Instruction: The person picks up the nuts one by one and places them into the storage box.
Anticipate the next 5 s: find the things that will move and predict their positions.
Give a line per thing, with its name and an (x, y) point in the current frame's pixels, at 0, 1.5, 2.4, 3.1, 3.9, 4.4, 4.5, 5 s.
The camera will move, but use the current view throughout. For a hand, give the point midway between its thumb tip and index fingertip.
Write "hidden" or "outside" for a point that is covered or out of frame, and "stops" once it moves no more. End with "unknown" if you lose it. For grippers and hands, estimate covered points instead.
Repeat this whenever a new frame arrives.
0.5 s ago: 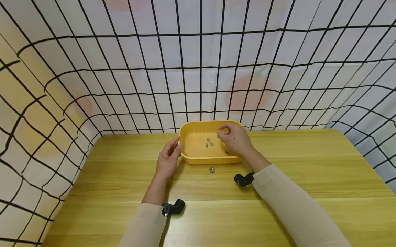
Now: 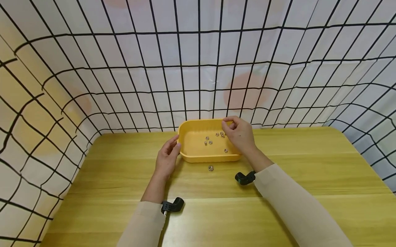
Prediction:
small silver metal nut: (211, 168) (211, 168) (210, 169) (209, 170) (218, 158) (222, 148) (223, 145) (222, 135)
right hand: (224, 122) (219, 168) (212, 171) (211, 173) (221, 162) (226, 150) (226, 148) (225, 138)

